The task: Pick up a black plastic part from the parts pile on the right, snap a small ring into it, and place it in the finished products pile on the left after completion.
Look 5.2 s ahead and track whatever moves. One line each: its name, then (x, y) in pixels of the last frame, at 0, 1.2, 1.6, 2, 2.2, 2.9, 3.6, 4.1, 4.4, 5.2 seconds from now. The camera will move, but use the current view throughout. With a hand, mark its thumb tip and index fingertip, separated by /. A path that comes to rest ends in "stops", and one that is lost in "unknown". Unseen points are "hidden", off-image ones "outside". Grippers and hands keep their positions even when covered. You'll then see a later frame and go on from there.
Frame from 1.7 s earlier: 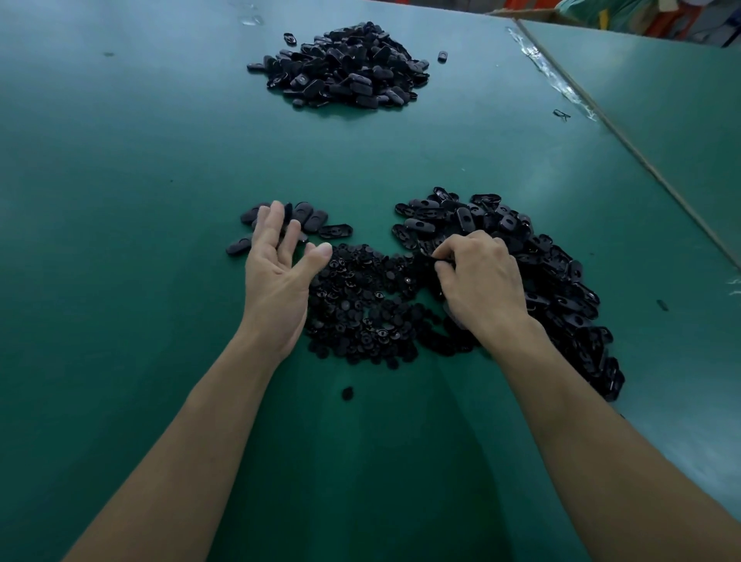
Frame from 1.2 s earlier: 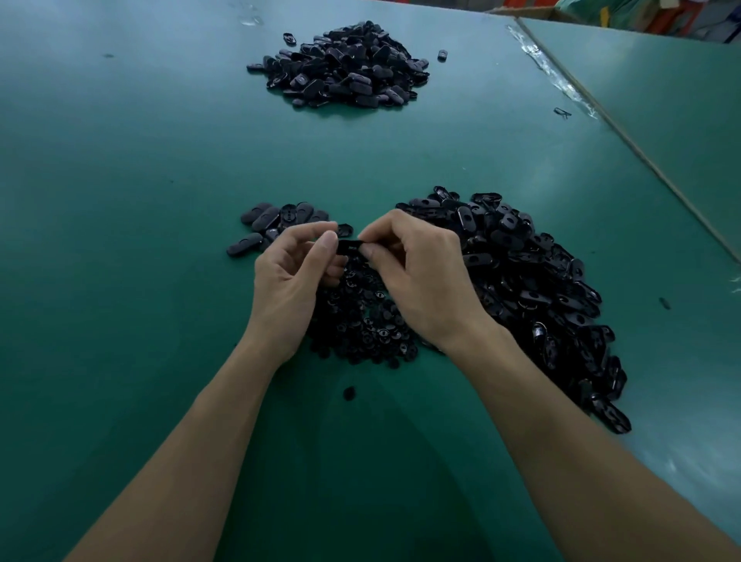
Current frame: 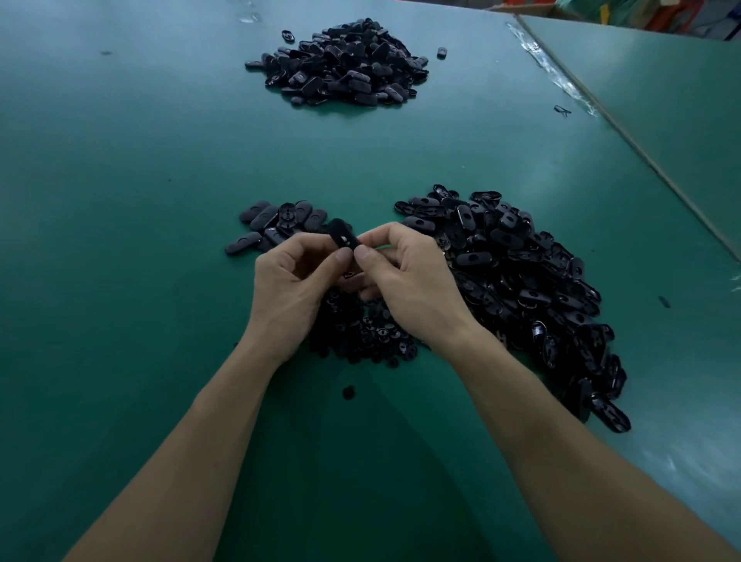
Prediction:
black oval plastic part: (342, 234) (340, 237) (345, 249) stops
small black ring: hidden (363, 271) (352, 252) (356, 252) hidden hidden hidden hidden hidden hidden
left hand: (351, 252)/(347, 245) (337, 247)/(345, 227) (347, 258)/(351, 237) (348, 262)/(351, 244) stops
right hand: (359, 250)/(352, 251) (375, 265)/(362, 265) (362, 250)/(352, 242) (366, 253)/(355, 242) (361, 250)/(354, 248) (364, 257)/(355, 255) (364, 259)/(349, 255) (362, 260)/(358, 256) (358, 262)/(356, 259) (364, 261)/(355, 255)

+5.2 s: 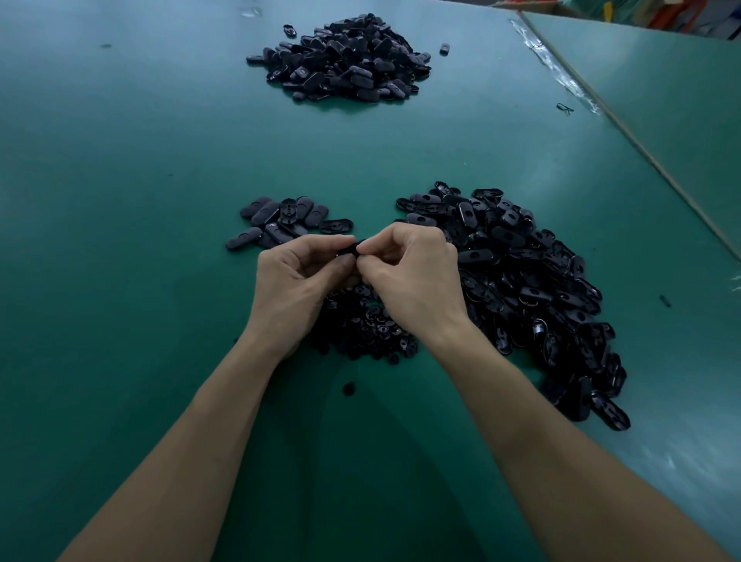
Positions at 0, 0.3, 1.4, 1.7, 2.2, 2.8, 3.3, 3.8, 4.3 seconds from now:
right hand: (365, 257)/(356, 251) (365, 254)/(354, 251) (366, 255)/(356, 251) (371, 247)/(356, 239) (366, 250)/(354, 247) (371, 254)/(364, 244) (367, 253)/(369, 236) (365, 253)/(368, 242) (363, 254)/(357, 234)

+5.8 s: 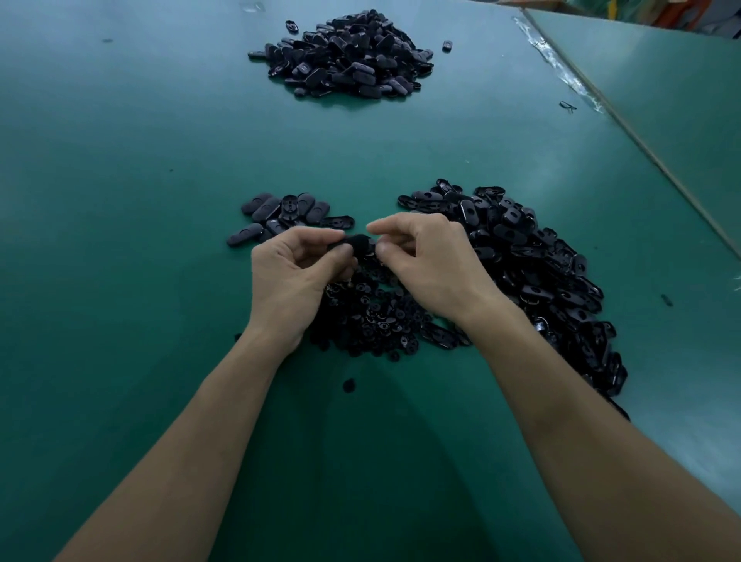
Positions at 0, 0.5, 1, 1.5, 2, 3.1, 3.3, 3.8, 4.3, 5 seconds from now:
black oval plastic part: (357, 245) (288, 211) stops
black oval plastic part: hidden hidden (438, 240) (358, 236) (364, 244) (356, 247) (356, 245) (349, 239) (349, 247) (349, 249)
small black ring: hidden hidden hidden hidden hidden hidden (361, 282) (361, 266) (353, 252) (355, 250)
left hand: (349, 250)/(343, 238) (313, 237)/(273, 208) (340, 243)/(333, 213) (338, 231)/(343, 236) (347, 244)/(350, 234) (342, 244)/(343, 231) (340, 241)/(340, 232) (336, 239)/(335, 231) (347, 248)/(343, 241) (351, 258)/(349, 250)
right hand: (383, 240)/(370, 222) (449, 254)/(444, 232) (450, 242)/(441, 225) (355, 240)/(347, 223) (356, 253)/(361, 238) (355, 287)/(358, 284) (360, 284)/(364, 281) (363, 273)/(358, 261) (363, 250)/(350, 247) (365, 246)/(353, 244)

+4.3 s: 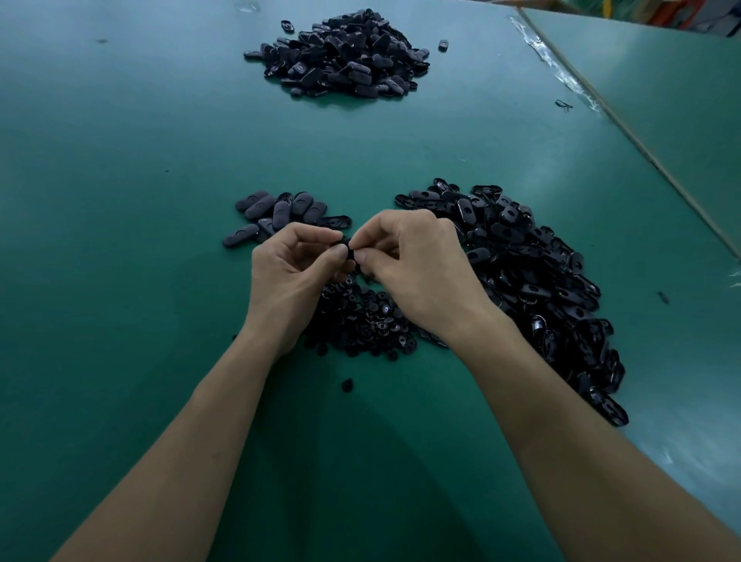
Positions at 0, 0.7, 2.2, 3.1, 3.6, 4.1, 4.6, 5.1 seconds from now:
black oval plastic part: (346, 247) (347, 249) (349, 252) (352, 249) (345, 239) (284, 205) (278, 198) (278, 198)
left hand: (344, 248)/(340, 241) (349, 258)/(346, 249) (354, 261)/(344, 253) (356, 262)/(353, 243) (342, 247)/(335, 234) (301, 229)/(283, 199) (333, 242)/(327, 215) (340, 242)/(337, 226)
right hand: (360, 249)/(348, 247) (363, 245)/(350, 244) (366, 243)/(355, 226) (365, 252)/(361, 251) (385, 238)/(377, 220) (435, 247)/(438, 233) (424, 239)/(431, 235) (435, 221)/(432, 225)

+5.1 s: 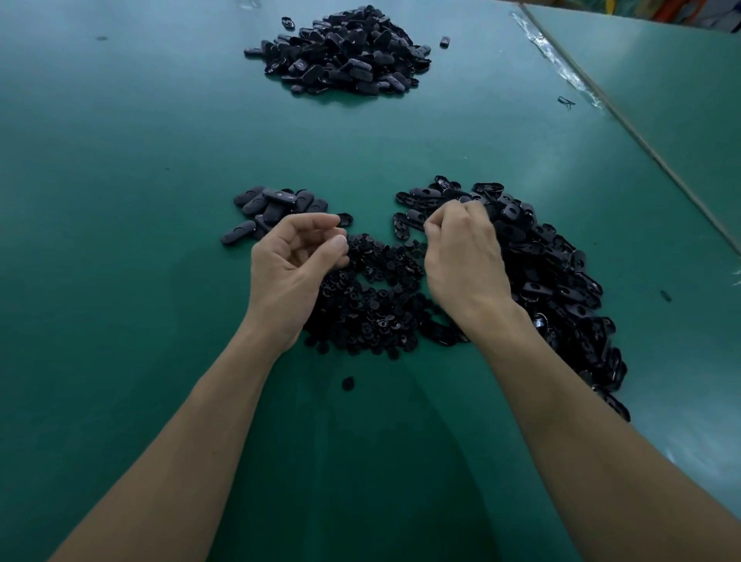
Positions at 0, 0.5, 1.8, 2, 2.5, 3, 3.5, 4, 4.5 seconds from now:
black oval plastic part: hidden (367, 245) (353, 236) (349, 233) (356, 244) (352, 243) stops
small black ring: hidden hidden hidden (366, 269) (361, 240) (357, 242) (354, 244) (353, 246) hidden
left hand: (341, 240)/(338, 223) (354, 243)/(351, 233) (341, 242)/(338, 230) (337, 239)/(334, 229) (347, 249)/(343, 237) (346, 251)/(345, 240) (346, 253)/(345, 243) (350, 255)/(346, 245) (352, 259)/(348, 246)
right hand: (436, 218)/(433, 222) (376, 223)/(373, 230) (369, 277)/(363, 276) (368, 262)/(372, 275) (367, 232)/(356, 214) (370, 230)/(360, 230) (366, 238)/(348, 231) (366, 239)/(351, 236) (367, 241)/(356, 237)

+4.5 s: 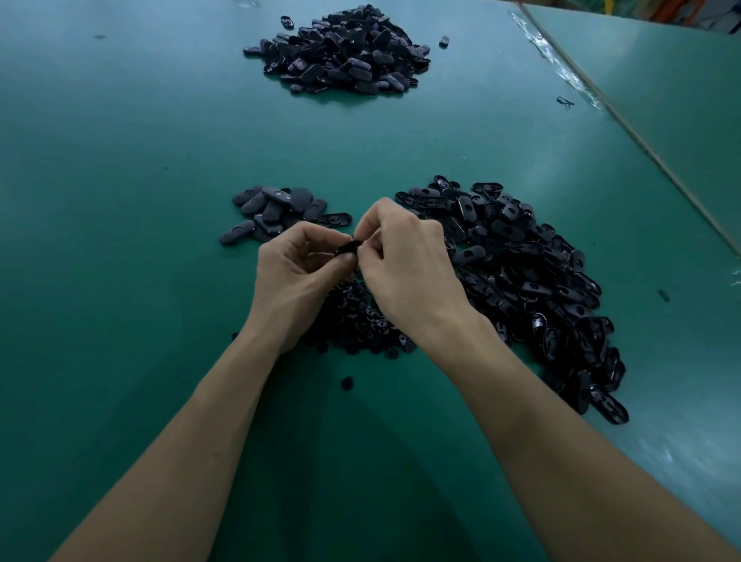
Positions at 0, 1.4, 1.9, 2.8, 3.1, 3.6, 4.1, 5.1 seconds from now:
black oval plastic part: (348, 247) (350, 247) (352, 244) (353, 249) (354, 249) (318, 217) (302, 208) (302, 208)
left hand: (352, 259)/(348, 246) (357, 257)/(353, 237) (355, 255)/(350, 233) (357, 259)/(356, 241) (358, 259)/(354, 243) (312, 229)/(305, 219) (310, 240)/(254, 198) (334, 229)/(339, 234)
right hand: (367, 240)/(356, 237) (365, 247)/(358, 240) (361, 248)/(356, 237) (366, 248)/(358, 241) (365, 247)/(357, 238) (418, 235)/(416, 204) (440, 243)/(433, 232) (348, 247)/(351, 238)

